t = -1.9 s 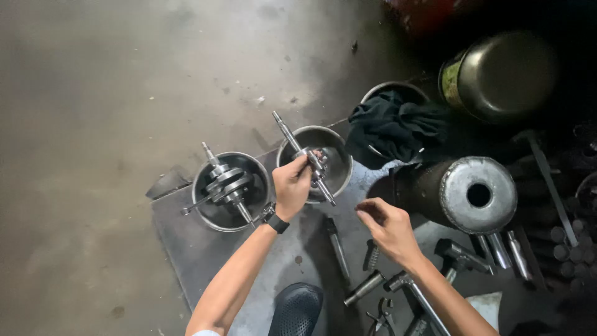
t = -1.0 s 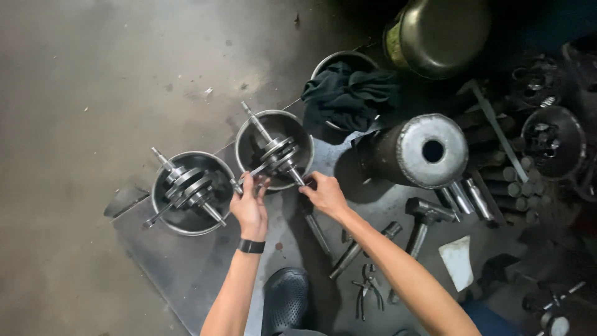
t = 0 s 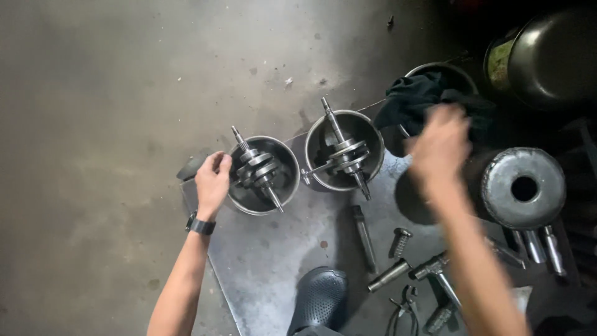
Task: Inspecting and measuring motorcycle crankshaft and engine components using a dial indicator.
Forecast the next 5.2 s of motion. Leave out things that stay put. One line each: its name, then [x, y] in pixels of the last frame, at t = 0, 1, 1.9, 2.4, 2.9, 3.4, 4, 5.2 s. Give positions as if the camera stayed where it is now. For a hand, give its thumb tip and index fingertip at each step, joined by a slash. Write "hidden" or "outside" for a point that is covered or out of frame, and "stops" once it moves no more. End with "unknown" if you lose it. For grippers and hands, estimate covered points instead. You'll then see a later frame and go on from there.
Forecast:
steel crankshaft with connecting rod: [257, 169] [247, 209] outside outside outside outside outside outside
left hand: [226, 157]/[222, 152] [278, 198]/[290, 188] outside outside outside outside outside outside
right hand: [409, 140]/[440, 110] [279, 251]/[290, 241] outside outside outside outside outside outside

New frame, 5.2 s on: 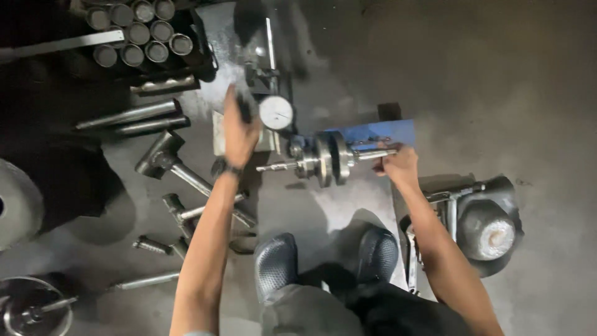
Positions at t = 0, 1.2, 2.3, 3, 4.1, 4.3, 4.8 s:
left hand: [256, 115]/[232, 85] [287, 164]/[287, 146] [283, 167]/[287, 152] [285, 167]/[288, 151] [286, 164]/[289, 151] [285, 165]/[286, 151] [298, 172]/[284, 149]
right hand: [380, 144]/[380, 142] [332, 163]/[338, 129] [327, 160]/[327, 126] [326, 160]/[324, 130] [324, 167]/[322, 138] [322, 168]/[324, 132] [372, 133]/[371, 117]

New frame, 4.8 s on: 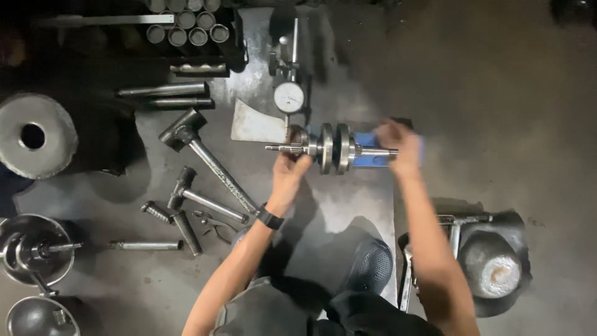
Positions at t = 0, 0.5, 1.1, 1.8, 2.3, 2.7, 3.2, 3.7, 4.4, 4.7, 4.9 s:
left hand: [307, 157]/[298, 137] [321, 162]/[303, 139] [315, 161]/[303, 140] [315, 161]/[303, 140] [316, 161]/[307, 145] [302, 158]/[305, 145] [303, 158]/[303, 144] [304, 160]/[302, 141] [300, 154]/[303, 140] [300, 154]/[304, 142] [304, 155]/[296, 134]
right hand: [381, 135]/[383, 123] [380, 150]/[379, 159] [392, 142]/[382, 158] [396, 140]/[382, 159] [378, 166]/[382, 149] [383, 152]/[381, 153] [381, 152]/[377, 153] [381, 150]/[378, 151] [332, 167]/[340, 132] [335, 166]/[339, 134] [337, 162]/[341, 134]

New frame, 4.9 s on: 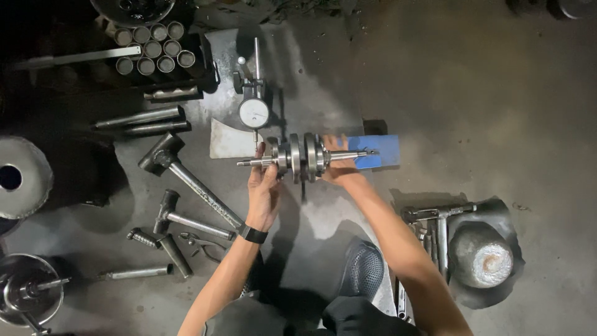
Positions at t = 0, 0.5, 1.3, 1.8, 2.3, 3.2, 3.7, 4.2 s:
steel crankshaft with connecting rod: [302, 158] [301, 158] [300, 159] [303, 159] [306, 160] [312, 169] [316, 174] [319, 177]
dial indicator on magnetic stand: [254, 112] [254, 112] [254, 112] [254, 112] [254, 112] [254, 112] [262, 128] [263, 134]
left hand: [273, 166]/[266, 145] [274, 171]/[268, 149] [276, 171]/[268, 150] [279, 172]/[269, 152] [272, 169]/[274, 155] [262, 167]/[250, 144] [258, 119]/[248, 84] [267, 128]/[252, 92]
right hand: [314, 167]/[316, 139] [351, 147]/[350, 161] [348, 161]/[346, 161] [333, 157]/[334, 148] [374, 130]/[355, 143] [361, 156]/[356, 151] [373, 157]/[361, 162] [379, 161]/[365, 172]

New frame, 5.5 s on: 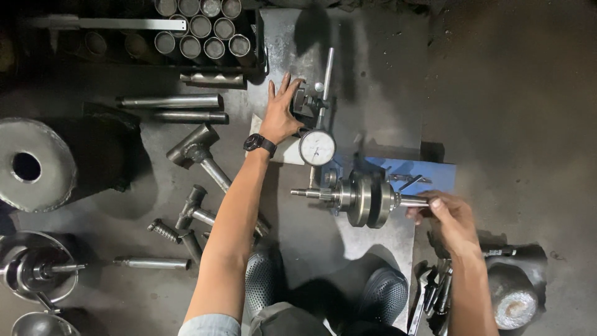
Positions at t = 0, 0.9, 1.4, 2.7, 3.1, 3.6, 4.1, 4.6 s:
steel crankshaft with connecting rod: [368, 199] [367, 197] [367, 196] [360, 193] [351, 199] [417, 302] [111, 308] [27, 229]
small metal hammer: [200, 214] [200, 214] [200, 214] [200, 214] [200, 214] [200, 214] [200, 214] [206, 194]
dial indicator on magnetic stand: [317, 147] [316, 146] [316, 146] [299, 141] stops
left hand: [307, 125]/[303, 80] [305, 126]/[302, 79] [304, 124]/[302, 80] [312, 211]/[307, 196] [306, 202]/[309, 205] outside outside/[90, 328] [21, 253]/[32, 250]
right hand: [431, 199]/[418, 198] [421, 203]/[417, 200] [417, 221]/[415, 182] [413, 208]/[415, 176] [360, 195]/[365, 171] [481, 265]/[423, 194] outside/[152, 216] [217, 209]/[221, 191]

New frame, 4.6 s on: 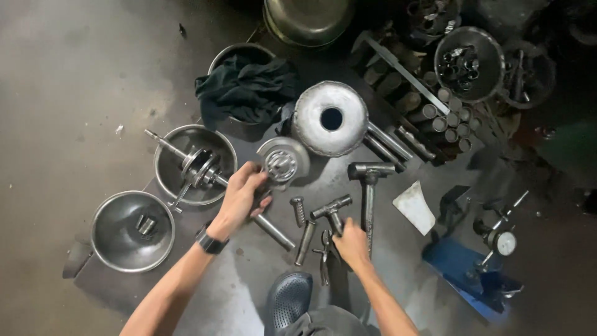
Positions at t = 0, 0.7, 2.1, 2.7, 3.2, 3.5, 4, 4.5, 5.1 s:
steel crankshaft with connecting rod: [283, 162] [299, 165] [305, 205] outside outside [499, 308] [478, 298] [479, 296] [467, 286]
small metal hammer: [335, 217] [341, 165] [339, 211] stops
left hand: [263, 175]/[264, 176] [278, 168]/[285, 167] [284, 213]/[296, 200] outside [520, 322]/[528, 309] [468, 289]/[471, 282] [448, 282]/[444, 279] [450, 280]/[446, 278] [454, 282]/[440, 250]
right hand: [334, 235]/[347, 223] [342, 189]/[354, 160] [369, 230]/[388, 191] outside outside outside/[524, 320] [503, 327]/[507, 313] [503, 323]/[506, 307] [515, 312]/[493, 303]

